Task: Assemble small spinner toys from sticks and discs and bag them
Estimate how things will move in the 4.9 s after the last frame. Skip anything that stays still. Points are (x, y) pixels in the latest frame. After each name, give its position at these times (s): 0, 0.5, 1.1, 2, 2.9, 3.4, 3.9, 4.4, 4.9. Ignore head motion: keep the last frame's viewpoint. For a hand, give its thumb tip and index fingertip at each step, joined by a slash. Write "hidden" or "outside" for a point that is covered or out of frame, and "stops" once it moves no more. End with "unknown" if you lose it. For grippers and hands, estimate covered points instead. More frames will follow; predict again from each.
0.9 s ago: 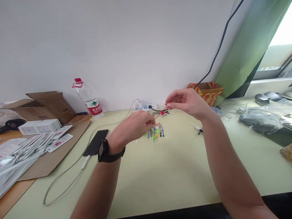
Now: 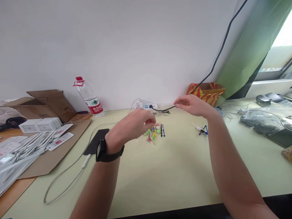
clear plastic zip bag: (151, 134) (151, 134) (151, 135) (151, 130) (157, 132) (156, 132) (157, 122) (165, 122) (159, 139)
black spinner toy: (202, 131) (202, 131) hidden hidden (165, 125) (165, 135) (164, 122) (171, 121) (168, 141)
left hand: (155, 124)/(155, 129) (154, 123)/(154, 129) (154, 124)/(154, 129) (154, 118)/(155, 121) (157, 123)/(159, 128) (157, 122)/(159, 125) (152, 104)/(144, 85) (168, 123)/(168, 118) (169, 142)/(164, 133)
right hand: (178, 108)/(175, 108) (198, 127)/(200, 124) unknown

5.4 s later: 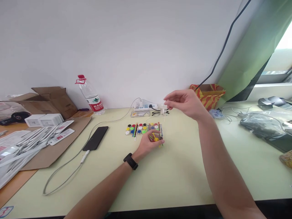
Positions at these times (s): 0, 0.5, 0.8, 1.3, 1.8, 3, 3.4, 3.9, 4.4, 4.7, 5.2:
clear plastic zip bag: (156, 137) (156, 137) (156, 137) (156, 136) (158, 138) (158, 137) (158, 136) (157, 134) (160, 139) (169, 124) (171, 129)
black spinner toy: (162, 139) (161, 138) (161, 138) (162, 138) (163, 139) (164, 138) (163, 138) (162, 136) (164, 141) (172, 128) (175, 133)
white spinner toy: (164, 108) (159, 114) (157, 114) (161, 128) (165, 139) (166, 136) hidden hidden hidden hidden hidden
blue spinner toy: hidden hidden hidden hidden hidden (165, 114) (161, 123) (155, 133) (156, 135) (168, 117) (166, 125)
left hand: (165, 142)/(161, 135) (165, 142)/(160, 133) (165, 142)/(161, 133) (165, 141)/(160, 133) (166, 143)/(163, 133) (165, 142)/(162, 132) (166, 143)/(162, 132) (165, 141)/(161, 130) (165, 147)/(163, 132) (165, 146)/(163, 127) (164, 140)/(163, 139)
right hand: (166, 103)/(165, 101) (159, 111)/(158, 112) (158, 110)/(157, 112) (165, 121)/(164, 123) (168, 116)/(168, 118) (167, 109)/(167, 107) (161, 117)/(157, 117) (158, 116)/(158, 118) (162, 127)/(161, 119) (171, 121)/(172, 123) (172, 119)/(172, 121)

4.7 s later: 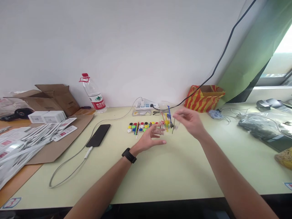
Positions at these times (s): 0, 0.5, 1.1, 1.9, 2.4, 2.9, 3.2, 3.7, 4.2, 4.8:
clear plastic zip bag: (170, 122) (172, 127) (163, 136) (161, 140) (161, 133) (160, 137) (160, 137) (163, 142) stops
black spinner toy: (172, 126) (175, 131) (165, 140) (164, 142) (164, 135) (165, 139) (164, 140) (167, 146) stops
blue spinner toy: (169, 116) (167, 123) hidden hidden (161, 132) (161, 133) (162, 137) (163, 142) stops
left hand: (166, 143)/(163, 126) (165, 138)/(164, 137) (162, 131)/(162, 131) (162, 132)/(162, 129) (159, 129)/(162, 130) (157, 126)/(161, 124) (157, 125)/(161, 123) (159, 133)/(159, 131) (155, 135)/(155, 134) (154, 129)/(155, 127)
right hand: (172, 119)/(172, 122) (173, 118)/(173, 119) (165, 124)/(165, 123) (167, 126)/(166, 129) (166, 128)/(163, 131) (164, 130)/(164, 126) (165, 130)/(166, 132) (164, 128)/(164, 122) (164, 127)/(164, 123) (166, 128)/(165, 126)

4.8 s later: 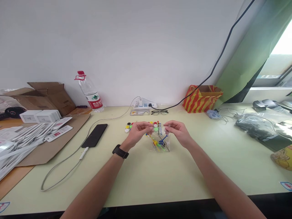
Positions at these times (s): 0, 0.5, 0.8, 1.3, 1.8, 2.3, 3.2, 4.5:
black spinner toy: (164, 144) (161, 149) (162, 149) (163, 151) (163, 151) (163, 150) (165, 147) (164, 146)
right hand: (165, 127)/(164, 126) (163, 129)/(161, 128) (165, 128)/(163, 128) (164, 126)/(162, 126) (160, 131)/(160, 131) (164, 128)/(164, 130) (164, 130)/(162, 129) (162, 129)/(161, 127)

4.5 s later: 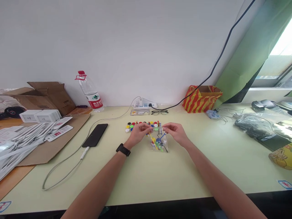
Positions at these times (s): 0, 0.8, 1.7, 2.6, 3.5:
clear plastic zip bag: (158, 142) (158, 140) (158, 140) (162, 144) (163, 146)
left hand: (153, 129)/(152, 129) (155, 130)/(154, 126) (153, 130)/(153, 129) (158, 134)/(154, 137) (159, 136)/(156, 138)
right hand: (163, 129)/(162, 127) (163, 130)/(162, 126) (166, 130)/(163, 130) (164, 134)/(166, 137) (166, 133)/(168, 137)

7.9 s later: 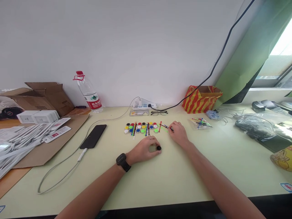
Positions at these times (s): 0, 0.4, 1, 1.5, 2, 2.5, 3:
black stick: (167, 127) (160, 134) (155, 146) (160, 147) (160, 148) (155, 148) (155, 148)
left hand: (161, 153)/(161, 149) (154, 141)/(154, 129) (159, 152)/(160, 150) (157, 157)/(160, 148) (157, 152)/(161, 147) (158, 151)/(161, 150) (158, 152)/(158, 148)
right hand: (170, 128)/(169, 130) (166, 136)/(166, 136) (161, 147)/(161, 144) (162, 143)/(164, 143) (163, 142)/(164, 142) (161, 148)/(161, 149) (159, 151)/(160, 152)

